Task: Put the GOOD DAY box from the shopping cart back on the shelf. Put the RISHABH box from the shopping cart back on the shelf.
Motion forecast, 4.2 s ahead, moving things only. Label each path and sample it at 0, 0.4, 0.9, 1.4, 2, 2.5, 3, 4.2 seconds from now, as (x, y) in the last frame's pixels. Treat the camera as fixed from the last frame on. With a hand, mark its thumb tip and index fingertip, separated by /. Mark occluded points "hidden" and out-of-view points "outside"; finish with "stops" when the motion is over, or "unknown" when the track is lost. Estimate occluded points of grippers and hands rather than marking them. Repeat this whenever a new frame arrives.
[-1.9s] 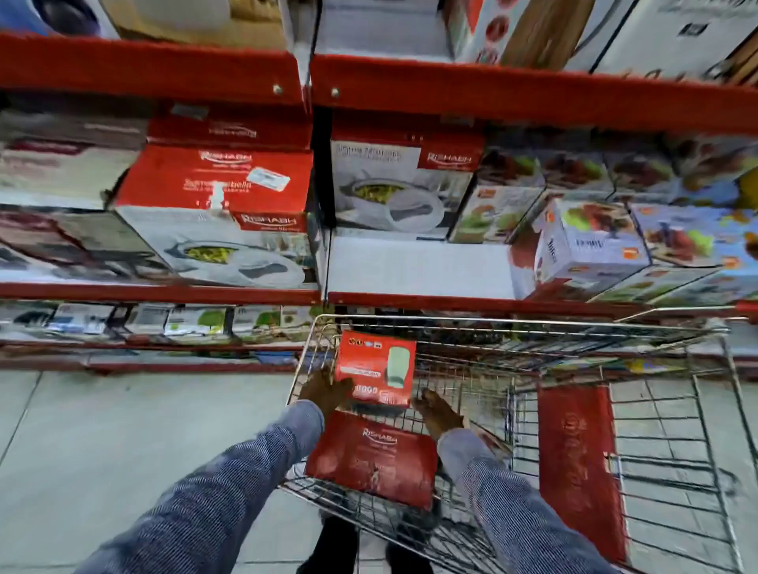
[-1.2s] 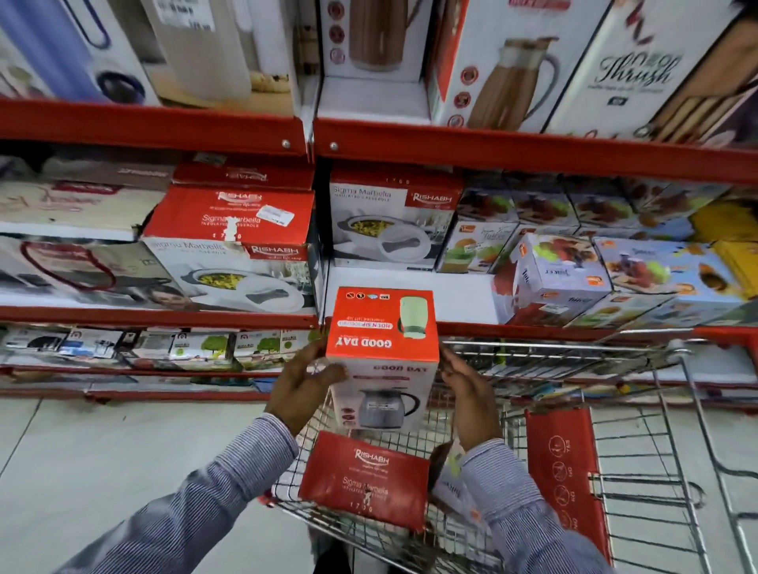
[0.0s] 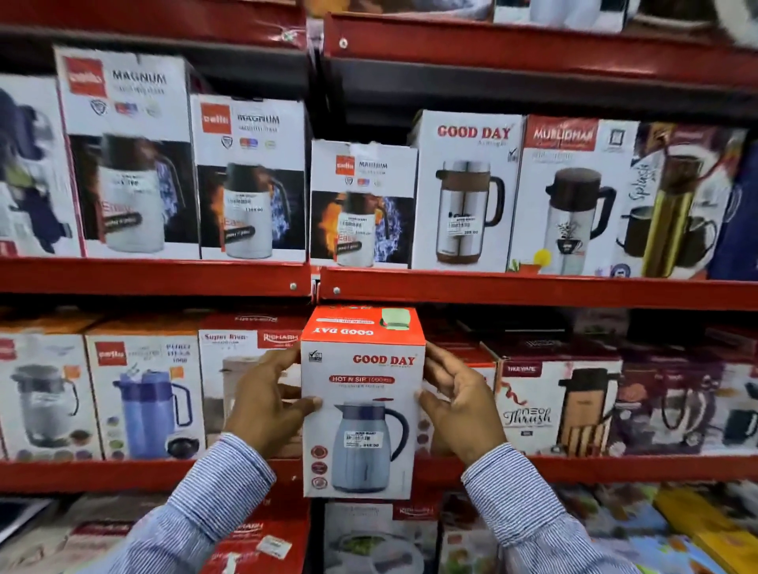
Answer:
GOOD DAY box with blue flask picture: (361, 402) (363, 387) (368, 381) (363, 395) stops
left hand: (321, 402)/(318, 345) (324, 378)/(320, 332) (329, 377)/(325, 330) (346, 397)/(318, 349) outside outside outside outside/(329, 549)
right hand: (417, 395)/(420, 341) (409, 373)/(413, 328) (411, 369)/(408, 336) (407, 381)/(423, 329) outside outside outside outside/(456, 562)

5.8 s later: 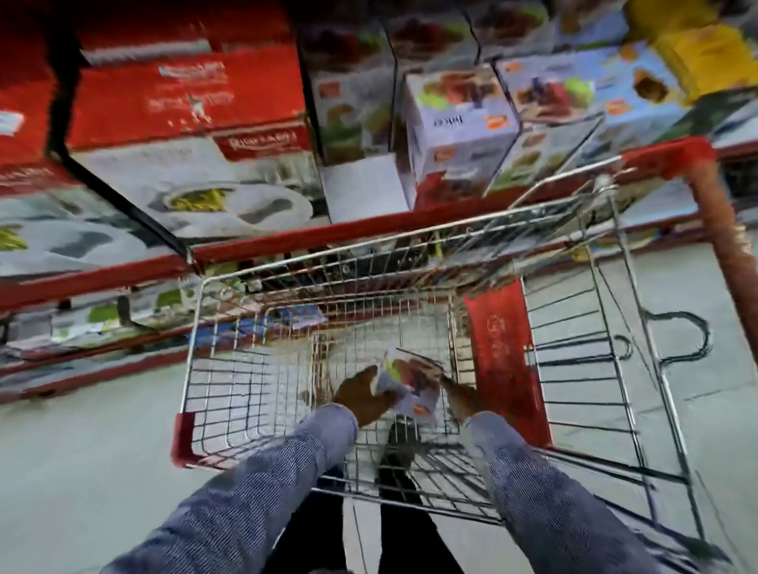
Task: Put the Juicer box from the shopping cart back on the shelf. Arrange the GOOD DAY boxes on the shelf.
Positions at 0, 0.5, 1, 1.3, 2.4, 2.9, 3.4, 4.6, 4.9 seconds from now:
small lilac Juicer box: (410, 382) (411, 368) (395, 266) (389, 189) (369, 134) (379, 145) (374, 144) (343, 170) (343, 170)
left hand: (398, 392)/(373, 365) (399, 357)/(400, 367) (352, 261)/(351, 255) (339, 200)/(333, 186) (344, 179)/(346, 169) (364, 151)/(366, 95) (349, 170)/(370, 77) (199, 168)/(159, 33) (156, 189)/(147, 52)
right hand: (439, 377)/(445, 396) (443, 344)/(431, 361) (448, 242)/(438, 249) (448, 175)/(441, 161) (408, 176)/(409, 139) (408, 166)/(399, 91) (404, 164)/(382, 74) (277, 172)/(254, 19) (256, 170)/(225, 28)

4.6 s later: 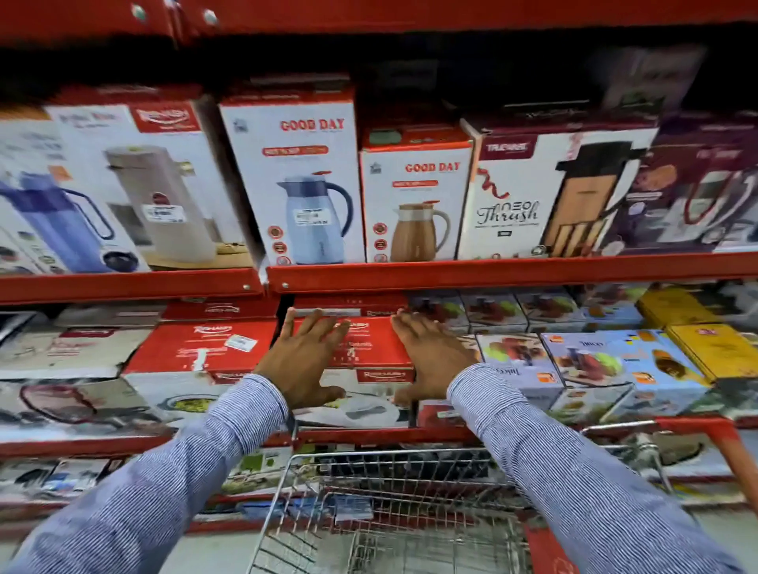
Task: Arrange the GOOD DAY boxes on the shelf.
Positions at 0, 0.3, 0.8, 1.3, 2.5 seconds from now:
red and white RISHABH casserole box: (353, 369) (343, 371) (343, 372) (339, 375) (323, 374)
left hand: (345, 391)/(347, 319) (311, 395)/(333, 321) (321, 387)/(340, 326) (320, 378)/(328, 325) (271, 226)/(243, 190)
right hand: (392, 400)/(395, 314) (377, 395)/(377, 313) (393, 388)/(379, 316) (380, 383)/(377, 315) (332, 187)/(356, 136)

